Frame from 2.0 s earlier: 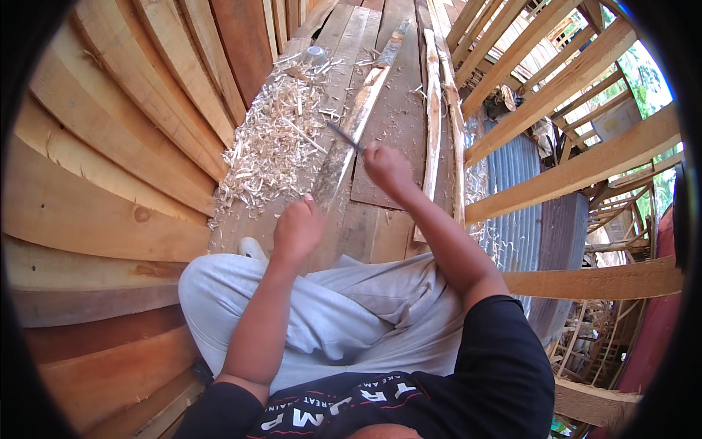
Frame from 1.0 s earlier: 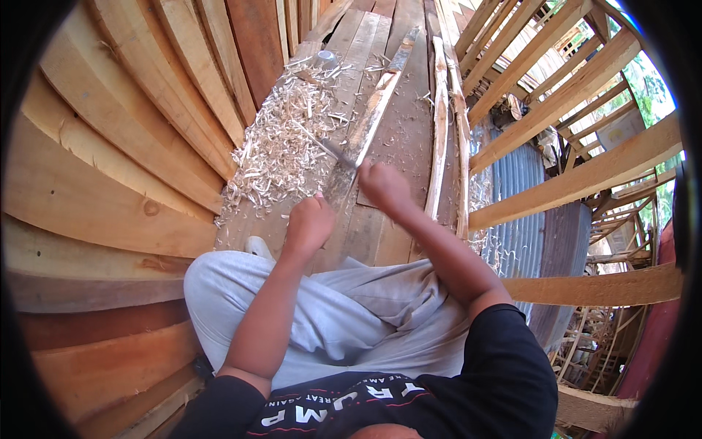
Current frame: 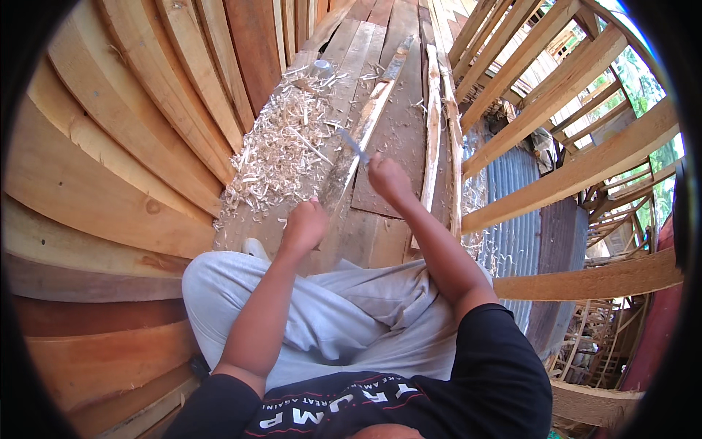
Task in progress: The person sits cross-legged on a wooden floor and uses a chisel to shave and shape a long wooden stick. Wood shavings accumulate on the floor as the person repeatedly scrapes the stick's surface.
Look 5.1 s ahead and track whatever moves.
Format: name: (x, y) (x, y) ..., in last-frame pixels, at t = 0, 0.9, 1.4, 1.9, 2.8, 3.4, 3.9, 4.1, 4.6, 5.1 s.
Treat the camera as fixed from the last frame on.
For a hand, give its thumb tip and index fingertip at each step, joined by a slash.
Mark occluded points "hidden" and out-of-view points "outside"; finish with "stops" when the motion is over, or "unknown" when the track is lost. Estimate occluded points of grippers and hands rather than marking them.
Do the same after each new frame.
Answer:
long wooden stick with bark patches: (367, 121) (358, 129) (360, 128) (360, 131) (363, 131) (362, 128) (375, 142) (353, 133) (361, 133) (362, 131)
knife with steel blade and dark handle: (360, 151) (336, 185) (332, 186) (335, 197) (358, 162) (345, 183) (399, 144) (343, 189) (356, 174) (363, 164)
left hand: (313, 198)/(315, 217) (310, 194)/(312, 208) (311, 195)/(311, 207) (315, 204)/(318, 210) (318, 198)/(322, 216) (322, 196)/(320, 213) (336, 209)/(335, 221) (320, 198)/(320, 213) (324, 199)/(326, 214) (325, 202)/(326, 218)
right hand: (370, 155)/(374, 178) (349, 186)/(356, 196) (343, 192)/(354, 206) (354, 189)/(364, 205) (376, 161)/(381, 178) (365, 175)/(373, 190) (405, 154)/(408, 166) (362, 184)/(368, 196) (371, 167)/(378, 182) (380, 162)/(383, 175)

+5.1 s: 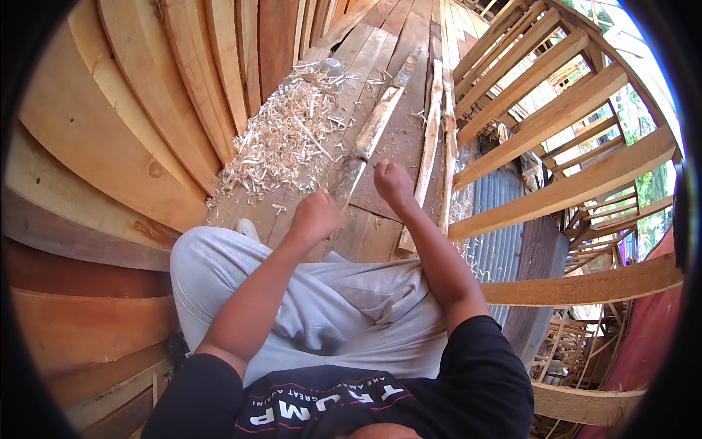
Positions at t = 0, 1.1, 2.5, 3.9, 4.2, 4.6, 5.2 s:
long wooden stick with bark patches: (372, 130) (374, 126) (386, 127) (388, 133) (393, 134) (403, 134) (404, 140)
knife with steel blade and dark handle: (365, 162) (374, 166) (415, 165) (383, 148) (383, 144) stops
left hand: (328, 191)/(325, 209) (333, 198)/(332, 221) (341, 196)/(341, 212) (337, 213)/(349, 212) (336, 216)/(355, 214) (333, 217)/(354, 215) (337, 203)/(363, 215)
right hand: (383, 162)/(383, 176) (389, 155)/(391, 173) (420, 163)/(424, 181) (385, 165)/(380, 169) (390, 160)/(380, 167) (388, 153)/(378, 160) (388, 154)/(384, 163)

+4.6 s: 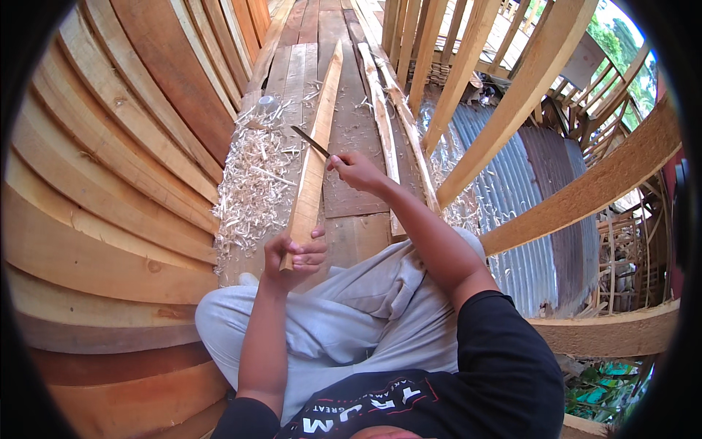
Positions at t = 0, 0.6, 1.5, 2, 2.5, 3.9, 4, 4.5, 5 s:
knife with steel blade and dark handle: (320, 149) (322, 154) (315, 213) (325, 183) (332, 171) (325, 165) (324, 185) (335, 152) (338, 157)
left hand: (293, 245)/(314, 235) (292, 232)/(321, 230) (305, 219)/(319, 239) (312, 217)/(321, 230) (312, 221)/(324, 234) (295, 218)/(311, 238) (298, 219)/(316, 240) stops
right hand: (333, 160)/(331, 169) (332, 162)/(337, 170) (329, 192)/(343, 209) (338, 172)/(349, 188) (345, 163)/(354, 169) (339, 160)/(349, 175) (337, 171)/(350, 179) (348, 146)/(358, 161) (347, 146)/(358, 161)

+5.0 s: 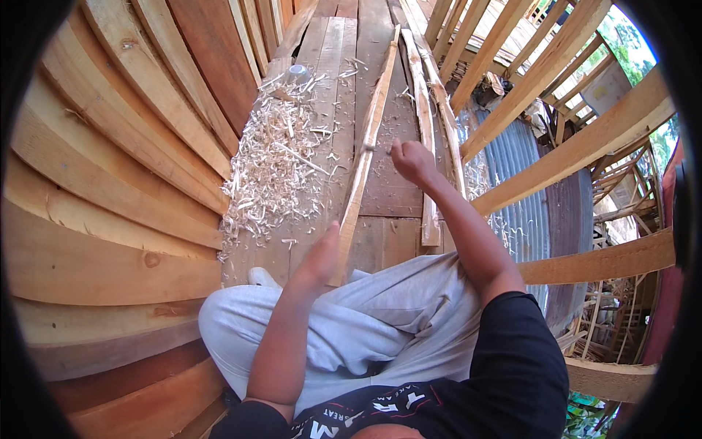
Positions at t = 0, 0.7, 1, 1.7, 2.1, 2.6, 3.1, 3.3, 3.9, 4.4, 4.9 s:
knife with steel blade and dark handle: (378, 150) (373, 146) (361, 152) (381, 139) (355, 172) (363, 163) (356, 177) (384, 145) (360, 156) (350, 172) (353, 174)
left hand: (333, 221)/(349, 247) (332, 219)/(350, 246) (328, 216)/(345, 242) (339, 218)/(355, 246) (331, 214)/(351, 241) (333, 222)/(352, 248) (330, 223)/(348, 247) (339, 219)/(352, 244) (345, 251)/(348, 245) (343, 243)/(350, 236) (344, 236)/(342, 235)
right hand: (392, 141)/(398, 159) (389, 142)/(395, 165) (380, 146)/(387, 170) (398, 135)/(399, 157) (372, 156)/(384, 173) (379, 146)/(386, 164) (368, 166)/(377, 187) (402, 139)/(408, 163) (379, 153)/(383, 175) (374, 158)/(382, 175) (372, 164)/(378, 178)

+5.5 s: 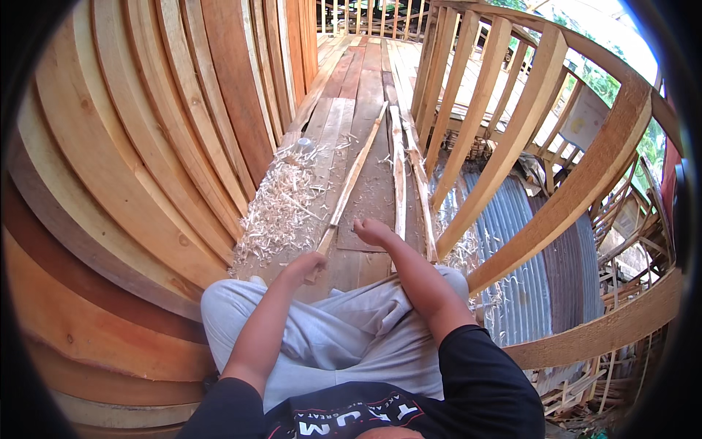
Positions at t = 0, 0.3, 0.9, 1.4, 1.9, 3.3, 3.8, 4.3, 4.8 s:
long wooden stick with bark patches: (347, 190) (347, 189) (348, 190) (339, 197) (332, 198) (335, 191) (339, 195) (335, 194) (331, 197)
knife with steel blade and dark handle: (341, 227) (342, 228) (343, 229) (333, 224) (321, 232) (331, 218) (335, 214) (343, 204) (347, 209)
right hand: (355, 221)/(364, 231) (356, 223)/(366, 232) (355, 223)/(366, 231) (345, 214)/(357, 234) (336, 221)/(348, 238) (343, 210)/(352, 225) (347, 206)/(357, 222) (353, 199)/(363, 215) (355, 202)/(365, 218)

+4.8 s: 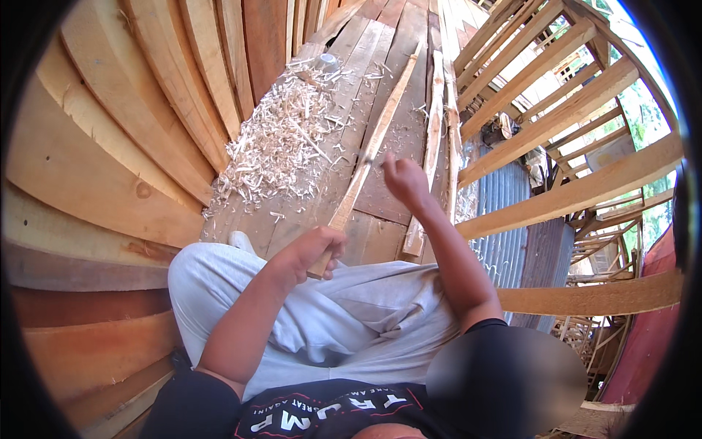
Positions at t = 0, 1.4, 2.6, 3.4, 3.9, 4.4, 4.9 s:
long wooden stick with bark patches: (371, 151) (377, 136) (434, 27) (430, 21) (422, 53) (445, 87) (445, 98)
knife with steel blade and dark handle: (374, 162) (392, 129) (373, 126) (351, 148) (409, 74) (429, 111) (441, 97)
left hand: (345, 243)/(341, 246) (350, 241)/(337, 241) (318, 182)/(298, 144) unknown
right hand: (388, 157)/(392, 179) (390, 140)/(388, 167) (379, 138)/(393, 134) (366, 166)/(366, 142) (415, 108)/(402, 112) (424, 110)/(416, 111) (438, 102)/(435, 106)

